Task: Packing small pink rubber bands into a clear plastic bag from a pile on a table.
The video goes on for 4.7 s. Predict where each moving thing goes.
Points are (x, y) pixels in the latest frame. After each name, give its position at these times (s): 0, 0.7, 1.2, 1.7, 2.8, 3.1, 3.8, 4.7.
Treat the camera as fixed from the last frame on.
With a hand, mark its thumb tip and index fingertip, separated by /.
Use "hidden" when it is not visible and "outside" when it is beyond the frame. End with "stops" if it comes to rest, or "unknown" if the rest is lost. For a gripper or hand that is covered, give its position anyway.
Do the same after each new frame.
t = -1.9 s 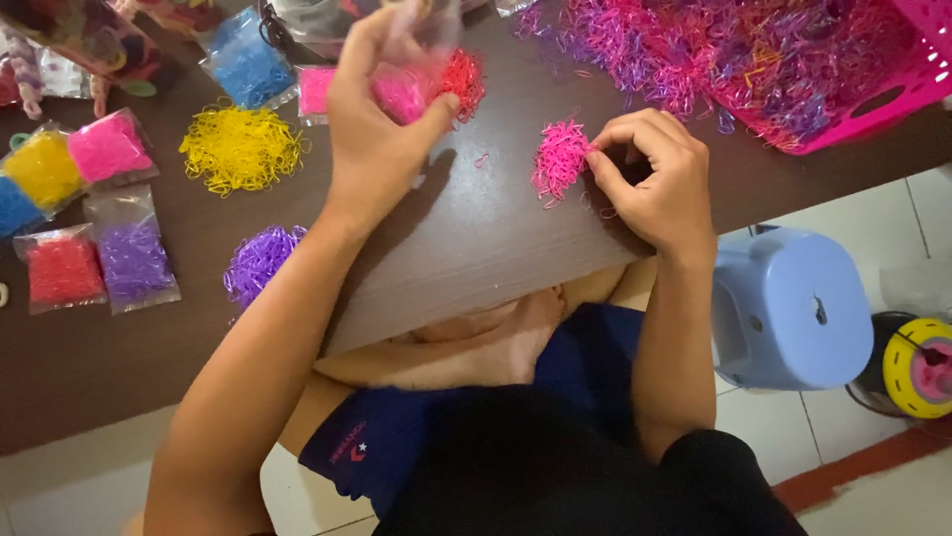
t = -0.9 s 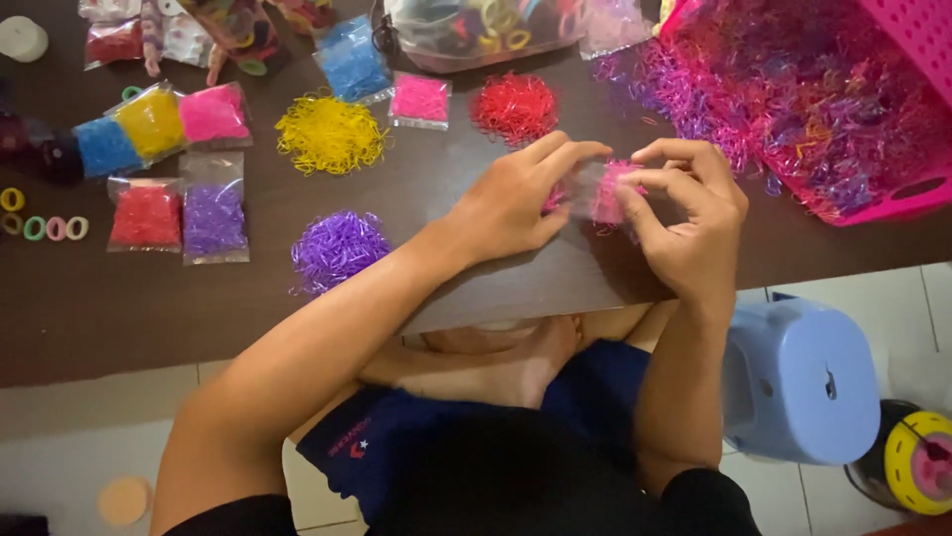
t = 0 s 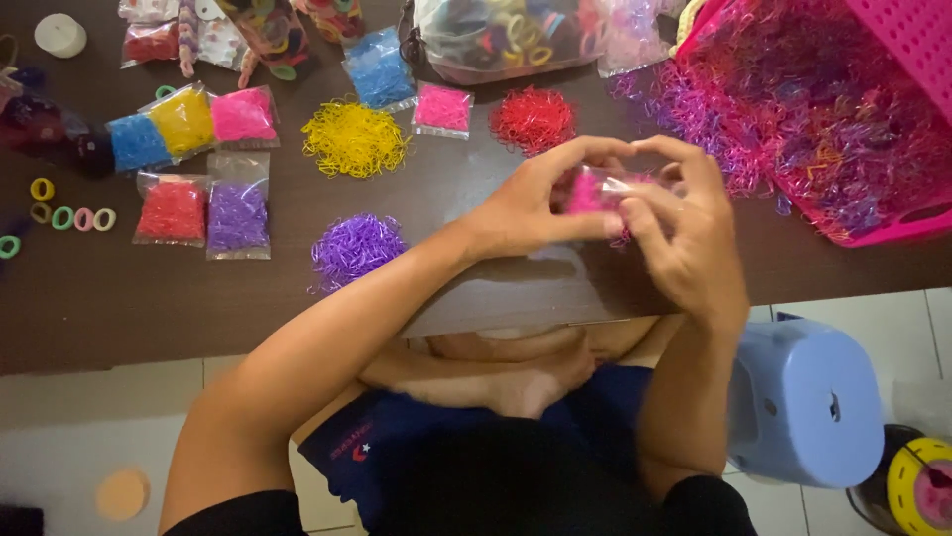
clear plastic bag of pink rubber bands: (613, 192) (647, 189) (641, 196) (636, 201) (629, 199) (638, 193) (574, 112) (558, 109)
left hand: (616, 227)/(629, 151) (608, 200)/(623, 160) (608, 206)/(624, 169) (609, 200)/(624, 180) (611, 205)/(623, 187) (623, 241)/(631, 140) (580, 156)/(582, 75) (575, 141)/(575, 62)
right hand: (625, 199)/(613, 196) (624, 235)/(629, 183) (620, 249)/(622, 175) (620, 247)/(615, 188) (641, 222)/(631, 193) (656, 197)/(621, 189) (687, 238)/(692, 197) (671, 227)/(671, 200)

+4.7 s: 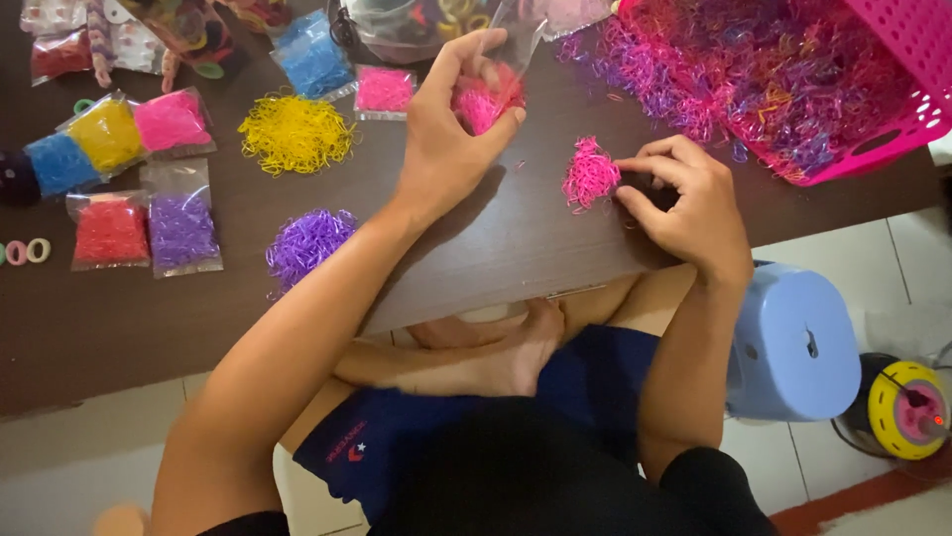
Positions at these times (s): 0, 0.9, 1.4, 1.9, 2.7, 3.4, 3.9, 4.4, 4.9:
clear plastic bag of pink rubber bands: (491, 85) (550, 146) (550, 153) (552, 166) (551, 183) (557, 185) (555, 150) (549, 146) (547, 147)
left hand: (515, 116)/(498, 32) (531, 176)/(555, 113) (531, 181)/(558, 119) (531, 190)/(561, 135) (528, 205)/(575, 137) (523, 204)/(579, 149) (534, 187)/(562, 125) stops
right hand: (625, 193)/(622, 165) (619, 181)/(626, 163) (620, 184)/(629, 162) (619, 173)/(629, 156) (571, 212)/(561, 187) (550, 227)/(550, 191) (566, 361)/(565, 352) (507, 347)/(510, 338) (517, 349)/(511, 337)

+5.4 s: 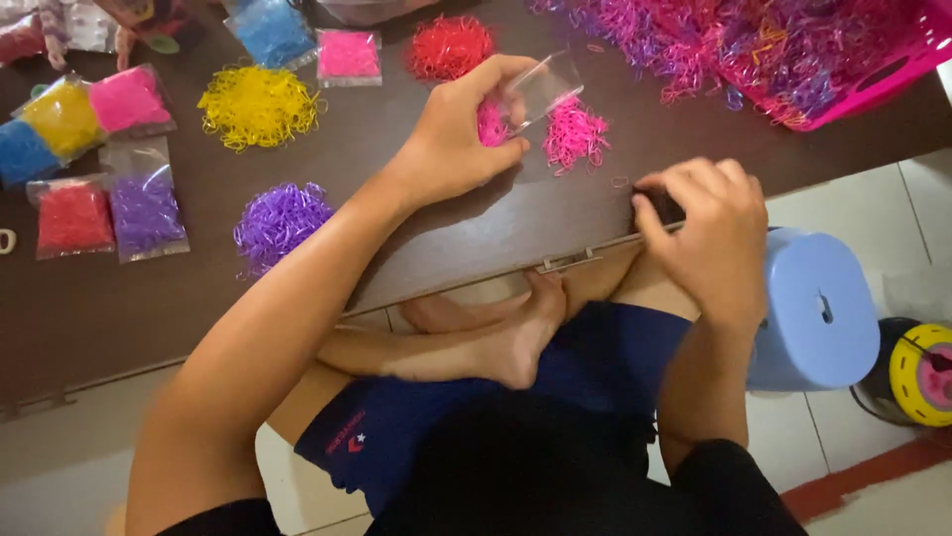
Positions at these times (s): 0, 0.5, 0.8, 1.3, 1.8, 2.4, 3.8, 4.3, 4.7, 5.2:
clear plastic bag of pink rubber bands: (528, 98) (528, 103) (529, 102) (536, 94) (522, 178) (526, 192) (504, 178) (510, 173) (501, 180) (509, 181)
left hand: (514, 147)/(537, 71) (514, 151)/(536, 75) (514, 151)/(538, 76) (514, 127)/(542, 46) (522, 206)/(518, 134) (528, 218)/(523, 144) (526, 203)/(501, 133) (530, 198)/(509, 129) (530, 198)/(500, 135) (531, 204)/(507, 137)
right hand: (640, 201)/(636, 186) (599, 174)/(613, 128) (603, 138)/(606, 117) (610, 140)/(614, 134) (615, 133)/(617, 128) (555, 169)/(548, 154) (437, 386)/(419, 376) (389, 250)/(273, 303) (530, 300)/(431, 330) (613, 135)/(610, 113)

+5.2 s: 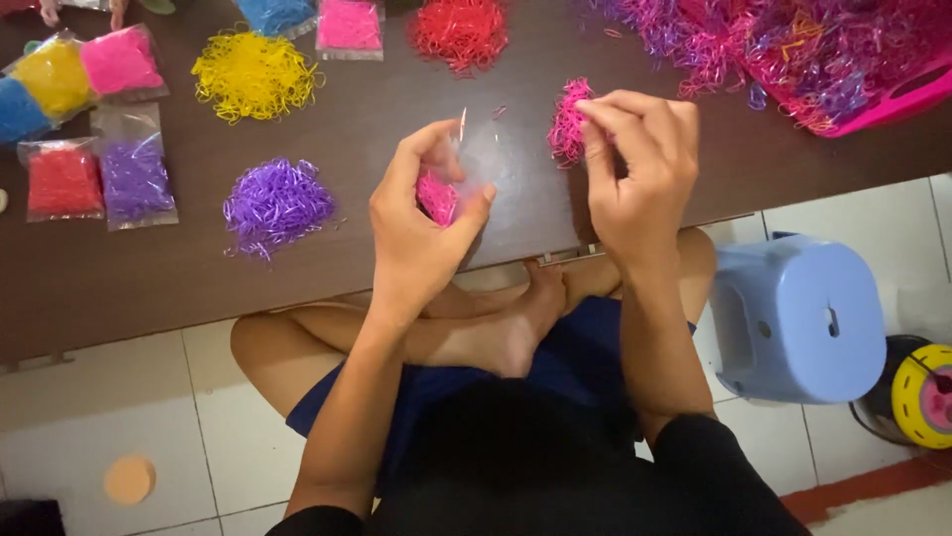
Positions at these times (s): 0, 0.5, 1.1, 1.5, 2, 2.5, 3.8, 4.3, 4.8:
clear plastic bag of pink rubber bands: (460, 174) (440, 170) (419, 147) (429, 149) (423, 152) (426, 154) (504, 70) (508, 77) (511, 83)
left hand: (485, 198)/(456, 127) (472, 188)/(436, 123) (458, 156)/(423, 122) (470, 169)/(431, 109) (464, 171)/(426, 110) (466, 174)/(429, 113) (505, 111)/(504, 20) (512, 104)/(519, 28) (512, 105)/(518, 31)
right hand: (576, 128)/(572, 104) (505, 163)/(490, 150) (402, 366)/(405, 364) (422, 351)/(425, 348) (473, 349)/(477, 345) (410, 347)/(416, 341) (638, 125)/(641, 101) (612, 137)/(615, 104) (624, 125)/(626, 108)

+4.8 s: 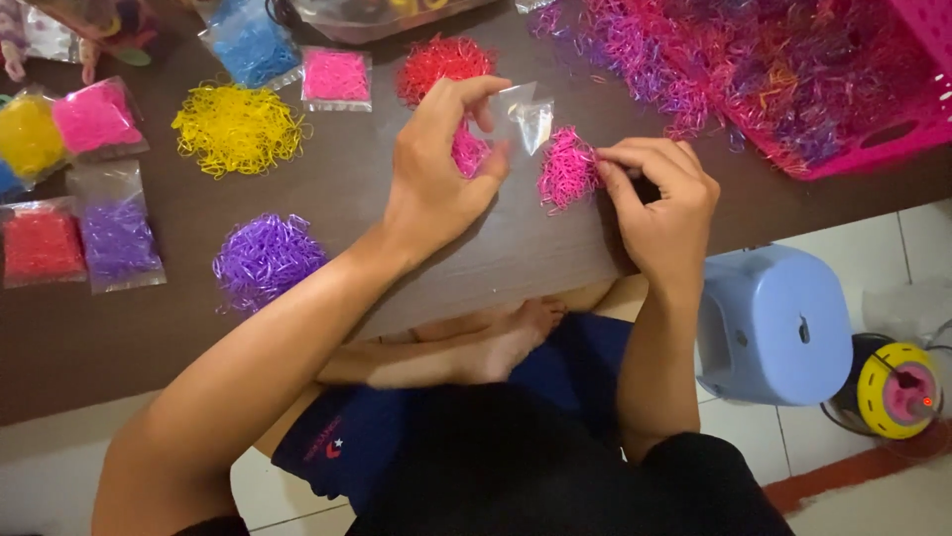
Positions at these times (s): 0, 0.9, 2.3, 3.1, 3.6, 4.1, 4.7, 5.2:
right hand: (604, 165)/(605, 151) (595, 173)/(595, 165) (607, 167)/(612, 163) (641, 179)/(641, 169) (613, 208)/(617, 192) (676, 158)/(680, 148) (660, 133)/(664, 114) (629, 148)/(634, 144)

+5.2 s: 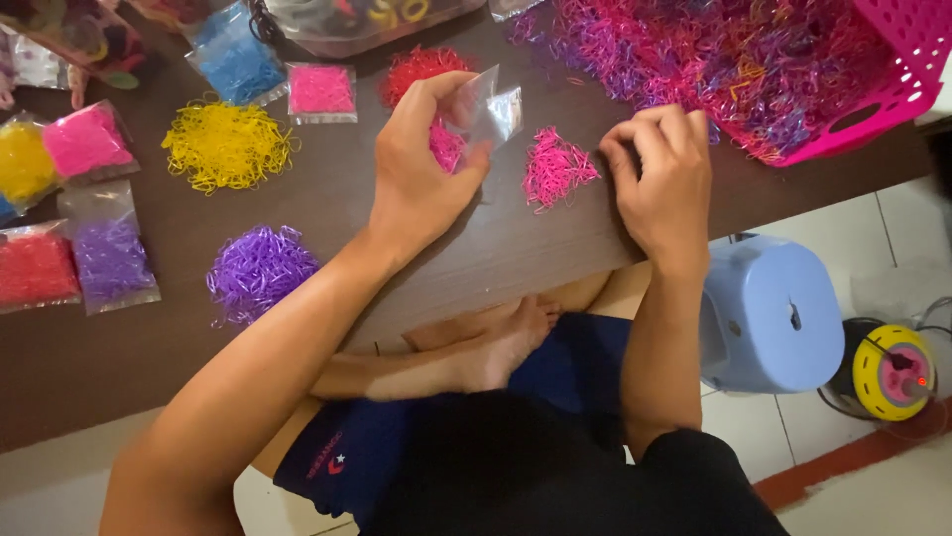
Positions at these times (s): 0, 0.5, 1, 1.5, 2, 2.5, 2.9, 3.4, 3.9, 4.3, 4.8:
clear plastic bag of pink rubber bands: (473, 122) (431, 93) (481, 129) (496, 153) (475, 128) (472, 122) (472, 131) (476, 129) (490, 146) (490, 148) (496, 175)
small pinch of pink rubber bands: hidden hidden hidden hidden hidden hidden (593, 172) (591, 173) (586, 149) hidden hidden
left hand: (480, 149)/(472, 78) (451, 119)/(426, 51) (476, 150)/(480, 84) (485, 168)/(497, 108) (482, 164)/(479, 87) (487, 163)/(480, 78) (487, 168)/(481, 86) (489, 166)/(484, 86) (488, 177)/(497, 103) (491, 186)/(500, 107) (486, 205)/(514, 112)
right hand: (606, 145)/(610, 142) (590, 186)/(597, 159) (592, 173)/(598, 164) (580, 158)/(594, 152) (594, 121)/(579, 109) (595, 180)/(591, 159) (609, 174)/(612, 166) (603, 179)/(604, 168) (599, 154)/(602, 144) (533, 133)/(522, 110) (507, 218)/(493, 174)

